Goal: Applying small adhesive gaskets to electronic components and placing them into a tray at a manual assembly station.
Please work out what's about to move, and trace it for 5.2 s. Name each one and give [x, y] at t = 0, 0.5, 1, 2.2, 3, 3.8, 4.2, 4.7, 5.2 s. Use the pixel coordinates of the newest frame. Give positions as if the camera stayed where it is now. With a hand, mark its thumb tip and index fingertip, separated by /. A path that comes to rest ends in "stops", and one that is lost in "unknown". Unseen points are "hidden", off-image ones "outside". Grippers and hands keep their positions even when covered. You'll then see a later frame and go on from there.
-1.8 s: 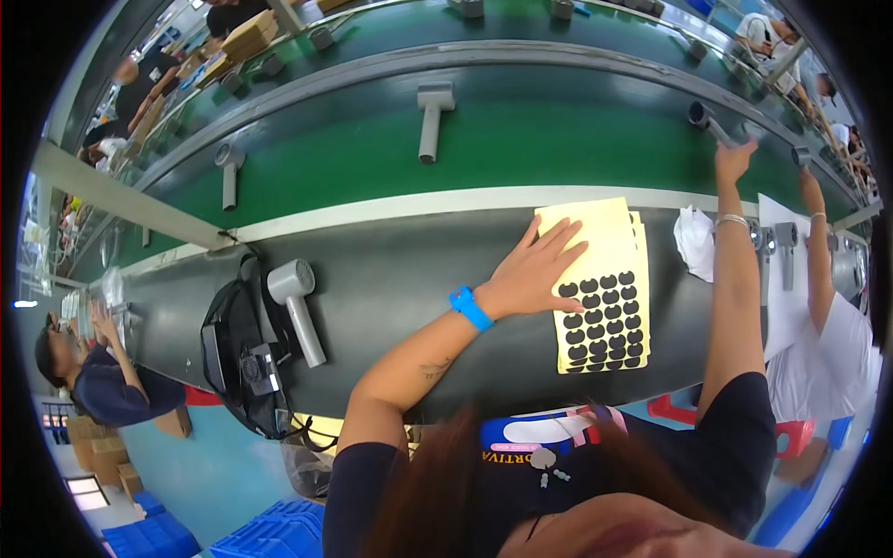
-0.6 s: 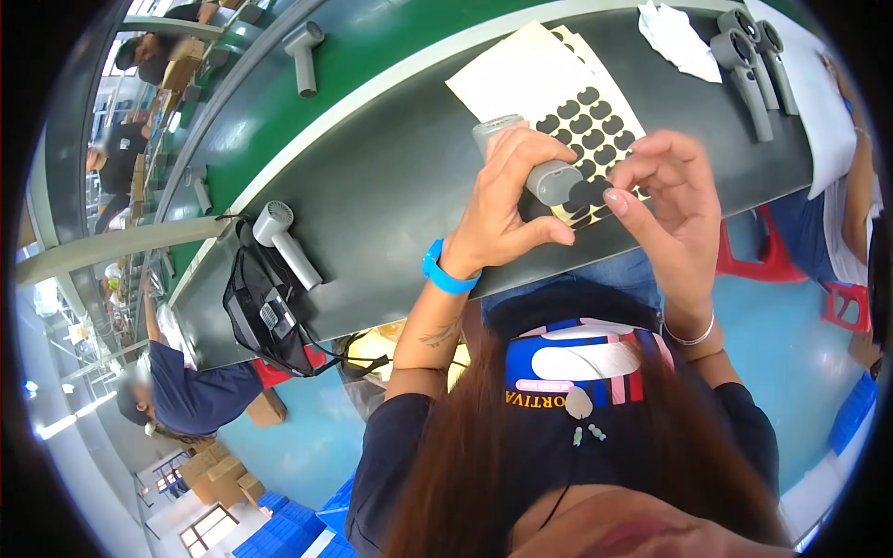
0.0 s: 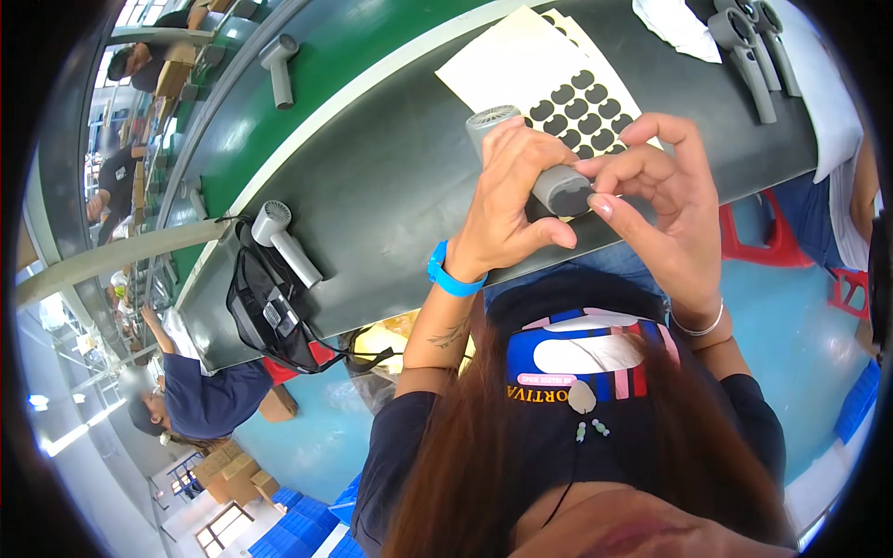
gray hair dryer housing: [527, 159] [530, 153] [531, 156] [534, 151] [538, 156] [532, 172] [413, 140] outside outside
black oval adhesive gasket: [569, 201] hidden hidden [571, 203] [572, 206] [572, 210] [510, 183] [469, 40] hidden
left hand: [584, 258]/[566, 162] [585, 254]/[568, 164] [586, 256]/[567, 167] [577, 222]/[569, 174] [575, 215]/[571, 185] [583, 225]/[574, 191] [541, 182]/[537, 173] [486, 41]/[468, 28] outside

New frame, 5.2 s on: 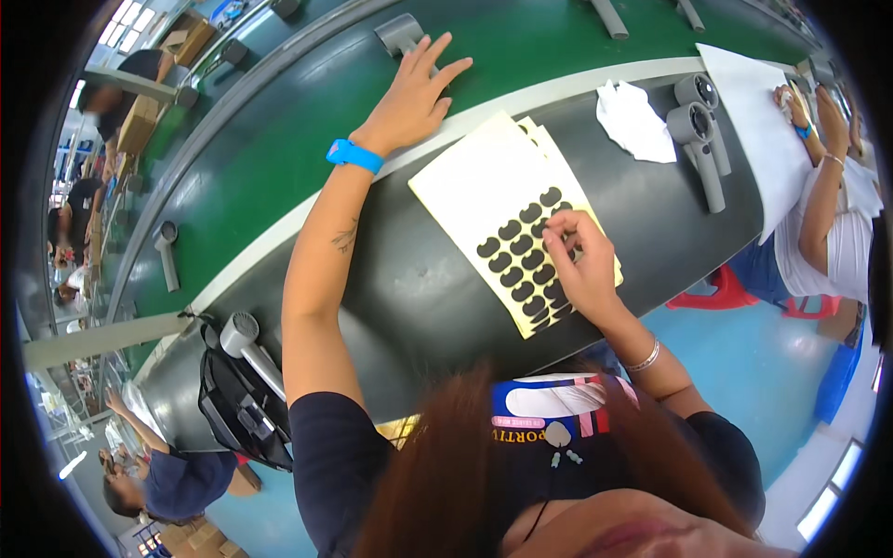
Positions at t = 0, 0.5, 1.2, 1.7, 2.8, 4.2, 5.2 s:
gray hair dryer housing: [407, 45] [323, 95] stops
gray hair dryer housing: [608, 17] [608, 17] [608, 17] [608, 17] [501, 24] [530, 310] [531, 299]
black oval adhesive gasket: hidden hidden [571, 195] [570, 201] hidden [564, 322] [566, 317]
left hand: [452, 99]/[469, 66] [522, 241]/[520, 172] [514, 246]/[523, 182] [509, 244]/[524, 182] [509, 238]/[518, 177] [551, 336]/[554, 284] [549, 324]/[561, 280]
right hand: [548, 234]/[553, 223] [577, 190]/[580, 163] [571, 195]/[577, 190] [571, 197]/[576, 195] [566, 22]/outside [586, 325]/[622, 270] [586, 321]/[629, 262]

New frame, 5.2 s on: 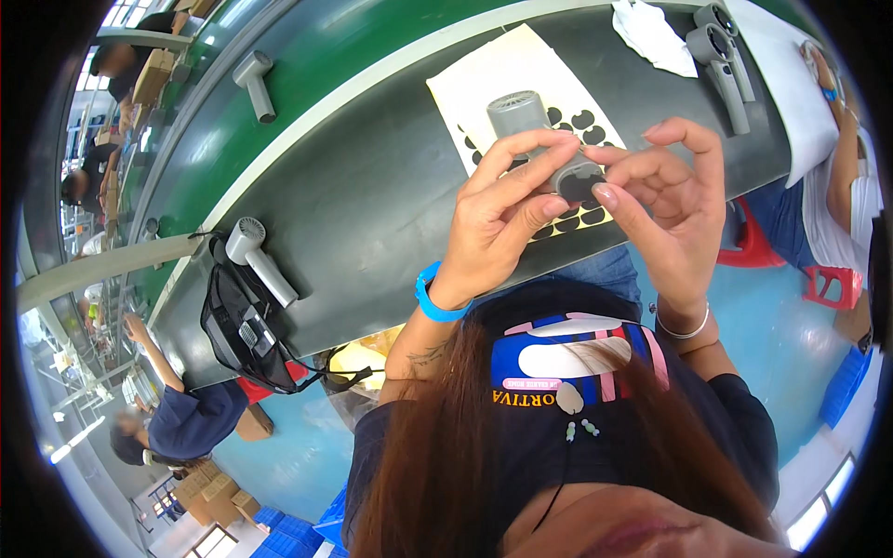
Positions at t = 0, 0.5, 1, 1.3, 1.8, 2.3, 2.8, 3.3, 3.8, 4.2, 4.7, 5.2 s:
gray hair dryer housing: [536, 137] [538, 134] [538, 133] [534, 133] [539, 136] [547, 138] [525, 140] [473, 135] outside outside stops
gray hair dryer housing: outside outside outside outside outside outside outside outside outside outside outside [503, 55]
black oval adhesive gasket: [580, 187] [580, 188] [578, 188] [576, 187] [582, 191] [595, 193] [554, 180] [503, 180] hidden hidden hidden hidden
left hand: [563, 198]/[574, 148] [565, 201]/[575, 149] [563, 198]/[573, 147] [561, 199]/[571, 148] [566, 203]/[580, 157] [576, 205]/[590, 162] [539, 192]/[553, 150] [517, 180]/[491, 157] [463, 143]/[470, 130] outside/[427, 3] outside [477, 62]/[460, 23]

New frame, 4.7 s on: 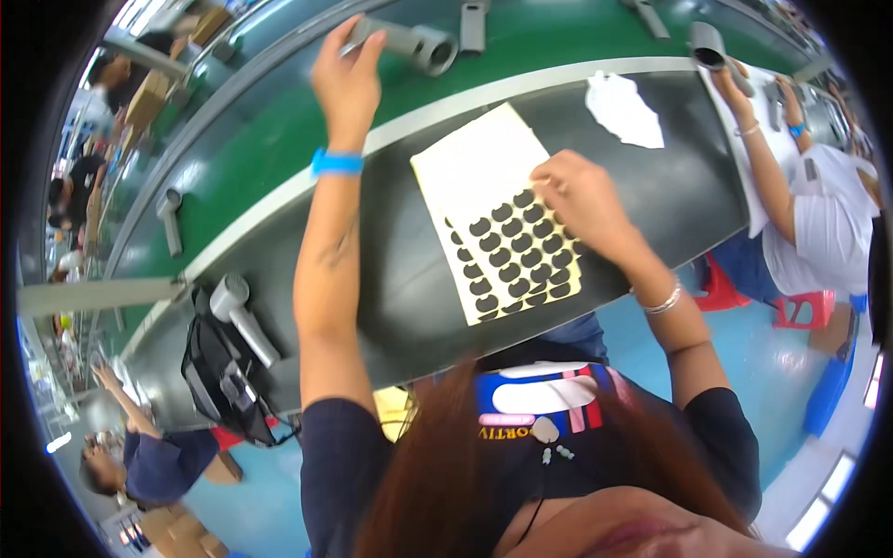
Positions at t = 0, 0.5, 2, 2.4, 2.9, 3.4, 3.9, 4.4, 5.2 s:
gray hair dryer housing: [412, 45] [485, 150] [534, 188] [528, 201] [528, 202] [535, 204] [543, 208] [549, 217] [479, 212]
black oval adhesive gasket: hidden [515, 200] [587, 210] [550, 228] [550, 227] [551, 227] [552, 229] [552, 232] [509, 227]
left hand: [379, 40]/[360, 24] [455, 153]/[442, 115] [507, 230]/[520, 188] [534, 244]/[541, 191] [531, 246]/[546, 199] unknown
right hand: [538, 186]/[537, 176] [520, 200]/[525, 191] [600, 213]/[615, 192] [573, 227]/[601, 194] [572, 226]/[600, 198] [572, 230]/[602, 200] [570, 230]/[603, 201] [569, 230]/[601, 199] [509, 214]/[492, 179]

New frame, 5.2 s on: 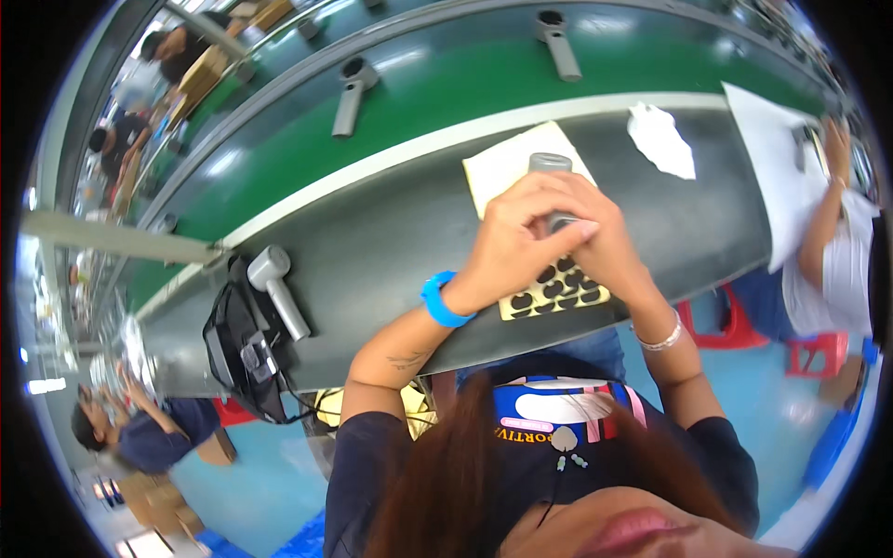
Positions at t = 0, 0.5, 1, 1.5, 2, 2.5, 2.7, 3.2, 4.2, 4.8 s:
gray hair dryer housing: [554, 187] [600, 26] [566, 31] stops
gray hair dryer housing: [557, 42] [557, 42] [557, 42] [557, 42] [557, 42] [476, 41] [474, 61] [557, 192] [563, 197] [567, 198]
black oval adhesive gasket: hidden hidden hidden [550, 223] [553, 222] [551, 210] [558, 203] [589, 238] stops
left hand: [583, 232]/[583, 208] [539, 178]/[553, 165] [528, 198]/[527, 173] [533, 245]/[528, 176] [527, 231]/[520, 175] [465, 65]/[449, 72] [462, 51]/[445, 38] [554, 234]/[570, 198] [565, 257]/[578, 215] [567, 258]/[580, 215]
right hand: [561, 219]/[550, 184] [618, 60]/[597, 38] [601, 123]/[590, 111] [562, 218]/[563, 208] [563, 217]/[568, 216] [562, 212]/[566, 205] [575, 201]/[579, 198] [611, 238]/[634, 206] [602, 244]/[625, 219] [606, 245]/[630, 216]

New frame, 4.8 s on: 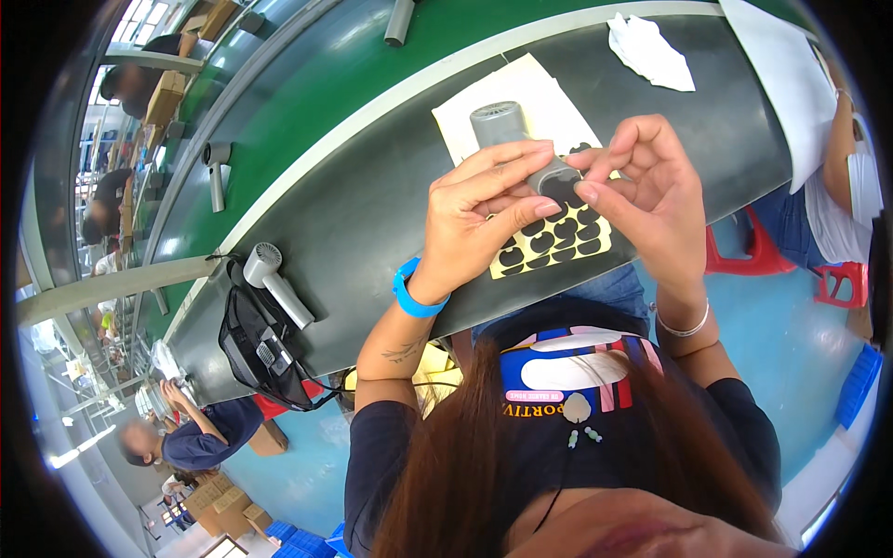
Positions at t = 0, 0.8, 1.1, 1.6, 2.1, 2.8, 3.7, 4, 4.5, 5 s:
gray hair dryer housing: [516, 141] [519, 143] [521, 142] [523, 142] [514, 138] [418, 31] [405, 12] stops
gray hair dryer housing: outside outside outside outside outside outside outside outside [273, 73] [235, 189]
black oval adhesive gasket: [561, 187] [562, 189] [563, 189] [569, 192] [529, 169] [437, 52] hidden hidden hidden hidden
black oval adhesive gasket: hidden hidden hidden hidden hidden [508, 175] [511, 143] [525, 128] [546, 107] [548, 104]
left hand: [544, 205]/[549, 154] [545, 207]/[553, 158] [546, 207]/[554, 159] [551, 209]/[559, 159] [489, 163]/[523, 139] [443, 56]/[426, 36] outside [620, 7]/outside [291, 10]/[289, 20] [258, 141]/[259, 147]
right hand: [585, 186]/[608, 147] [583, 191]/[606, 146] [583, 191]/[607, 146] [594, 191]/[625, 135] [599, 166]/[607, 128] [549, 135]/[545, 120] [523, 147]/[526, 138] [530, 137]/[529, 131] [555, 102]/[555, 105] [561, 98]/[560, 101]

